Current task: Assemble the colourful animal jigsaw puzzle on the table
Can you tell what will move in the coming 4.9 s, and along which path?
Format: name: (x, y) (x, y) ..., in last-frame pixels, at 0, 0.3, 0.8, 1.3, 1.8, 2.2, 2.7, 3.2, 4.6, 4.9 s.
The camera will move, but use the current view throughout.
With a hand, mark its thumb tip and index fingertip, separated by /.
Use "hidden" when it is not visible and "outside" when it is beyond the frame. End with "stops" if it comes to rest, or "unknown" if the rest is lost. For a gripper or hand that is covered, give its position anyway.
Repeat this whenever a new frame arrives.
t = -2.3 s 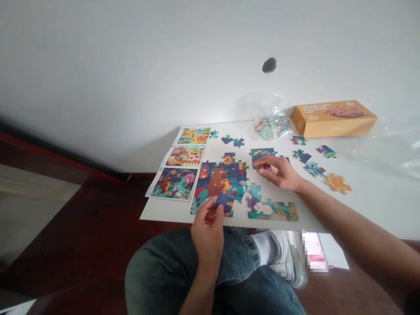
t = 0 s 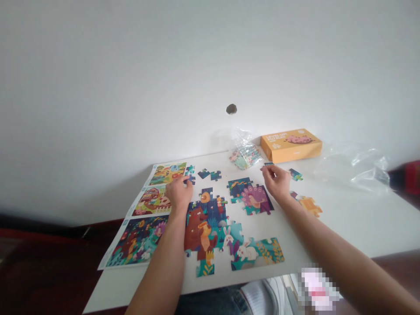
left hand: (187, 180)/(188, 177) (187, 183)/(187, 179) (191, 184)/(191, 180) (191, 182)/(190, 179) (191, 182)/(190, 180) (191, 182)/(191, 180) (192, 182)/(191, 181) (191, 182)/(191, 181) (166, 261)/(169, 251) (162, 265)/(164, 256)
right hand: (266, 169)/(263, 173) (246, 183)/(245, 187) (237, 198)/(235, 200) (239, 199)/(234, 201) (238, 197)/(235, 198) (238, 197)/(235, 199) (238, 197)/(235, 198) (238, 197)/(235, 197) (295, 205)/(303, 192) (286, 197)/(292, 192)

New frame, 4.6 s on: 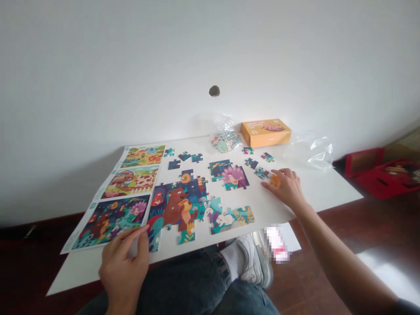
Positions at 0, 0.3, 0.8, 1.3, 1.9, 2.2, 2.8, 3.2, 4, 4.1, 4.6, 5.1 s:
teal leaf-pattern puzzle piece: (262, 174) (262, 173) (229, 195) (166, 239) (167, 236) (168, 236) hidden hidden hidden hidden hidden (178, 240)
turquoise puzzle piece with orange back: (276, 180) (276, 180) (276, 180) (276, 180) (276, 180) (276, 180) (276, 180) (276, 180) (276, 180) (276, 180) (279, 181) (234, 165)
left hand: (144, 236)/(147, 228) (140, 240)/(141, 233) (151, 261)/(155, 249) (149, 264)/(156, 249) (174, 250)/(179, 240) (177, 251)/(180, 237) (190, 206)/(190, 192) (200, 199)/(198, 181) (200, 198)/(199, 180) unknown
right hand: (265, 182)/(273, 172) (259, 176)/(264, 173) (230, 204)/(233, 194) (174, 252)/(175, 228) (212, 213)/(212, 202) (213, 212)/(213, 201) (238, 180)/(234, 174) (235, 182)/(230, 172) (235, 178)/(228, 169) (236, 178)/(229, 170) (279, 184)/(280, 184) (238, 163)/(241, 172)

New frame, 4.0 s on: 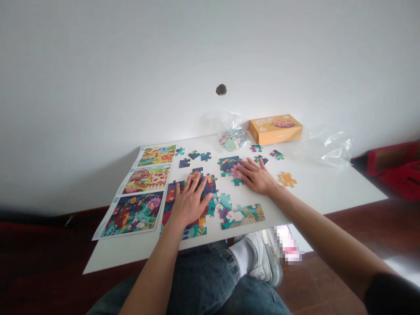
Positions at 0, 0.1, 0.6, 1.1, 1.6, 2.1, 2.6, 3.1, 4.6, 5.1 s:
turquoise puzzle piece with orange back: (287, 179) (287, 179) (290, 178) (242, 162) (223, 168) (220, 170) (219, 163) (217, 163) (186, 159) (186, 159)
navy and teal puzzle piece: (205, 157) (205, 157) (205, 157) (205, 157) (205, 157) (205, 157) (205, 157) (205, 157) (211, 164) (206, 169)
right hand: (243, 176)/(236, 167) (244, 175)/(237, 167) (289, 182)/(291, 182) (246, 160)/(249, 169) (226, 165)/(226, 169) (223, 165)/(223, 170) (223, 162)/(224, 166) (223, 162)/(226, 169) (216, 160)/(216, 162) (210, 164)/(209, 165)

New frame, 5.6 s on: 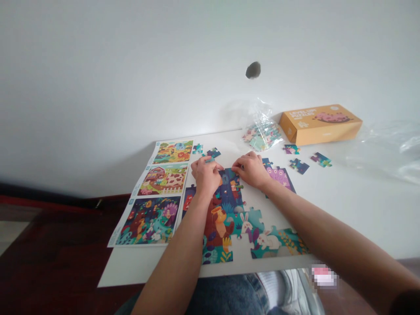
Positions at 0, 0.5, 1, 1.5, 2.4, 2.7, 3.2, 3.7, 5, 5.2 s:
joined puzzle section with purple peacock: (273, 177) (273, 177) (270, 177) (270, 184) (265, 188) stops
left hand: (213, 169)/(222, 169) (221, 167)/(225, 166) (228, 171)/(234, 170) (229, 172)/(234, 171) (229, 172)/(234, 172) (229, 172)/(235, 172) (229, 172)/(234, 172) (238, 176)/(241, 175) (241, 182)/(244, 178) (241, 182)/(244, 179)
right hand: (233, 168)/(234, 170) (238, 166)/(237, 166) (258, 179)/(253, 166) (254, 190)/(250, 171) (251, 195)/(246, 175) (250, 197)/(245, 177) (249, 194)/(243, 176) (258, 172)/(251, 165) (262, 181)/(256, 170) (297, 149)/(294, 147)

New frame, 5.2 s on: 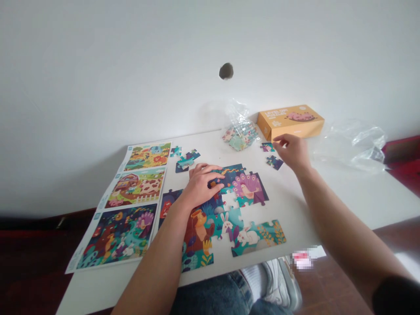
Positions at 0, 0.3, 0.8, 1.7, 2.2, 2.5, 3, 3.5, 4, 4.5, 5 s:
purple and teal puzzle piece: (268, 147) (268, 147) (262, 152) (261, 152) (238, 161) (219, 171) (217, 172) (217, 176) (220, 177) (223, 180) (229, 192)
left hand: (222, 183)/(224, 179) (220, 181)/(224, 175) (189, 169)/(188, 164) (183, 163)/(185, 160) (209, 169)/(211, 167) (218, 177)/(220, 175) (217, 173)/(218, 174) (224, 178)/(228, 172) (222, 179)/(228, 172) (220, 179)/(227, 172) (221, 182)/(225, 183)
right hand: (272, 147)/(270, 145) (276, 148)/(278, 144) (259, 154)/(262, 154) (257, 155)/(260, 147) (244, 158)/(245, 162) (228, 171)/(230, 175) (228, 172)/(231, 178) (227, 178)/(234, 183) (230, 178)/(240, 186) (231, 180)/(243, 187) (235, 193)/(250, 196)

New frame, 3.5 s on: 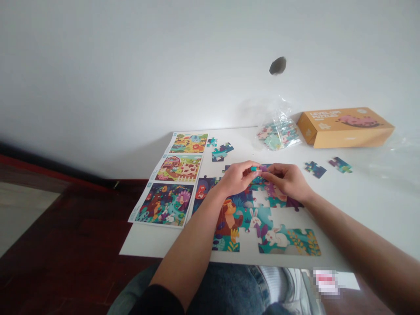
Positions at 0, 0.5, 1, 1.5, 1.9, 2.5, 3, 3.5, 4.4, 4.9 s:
purple and teal puzzle piece: (259, 170) (261, 171) (263, 174) (266, 187) (266, 187) (266, 170) (289, 207) (287, 209) (268, 182) (266, 179)
left hand: (259, 173)/(262, 169) (256, 174)/(263, 169) (254, 174)/(261, 168) (254, 177)/(257, 179) (254, 179)/(256, 182) (258, 174)/(254, 175) (259, 178)/(252, 188) (259, 182)/(255, 188) (262, 184)/(256, 187) (264, 185)/(253, 187)
right hand: (262, 174)/(267, 181) (266, 175)/(273, 185) (267, 177)/(277, 187) (268, 190)/(283, 196) (269, 192)/(282, 197) (269, 174)/(281, 184) (291, 210)/(308, 217) (289, 214)/(310, 219) (271, 184)/(279, 195) (270, 183)/(279, 191)

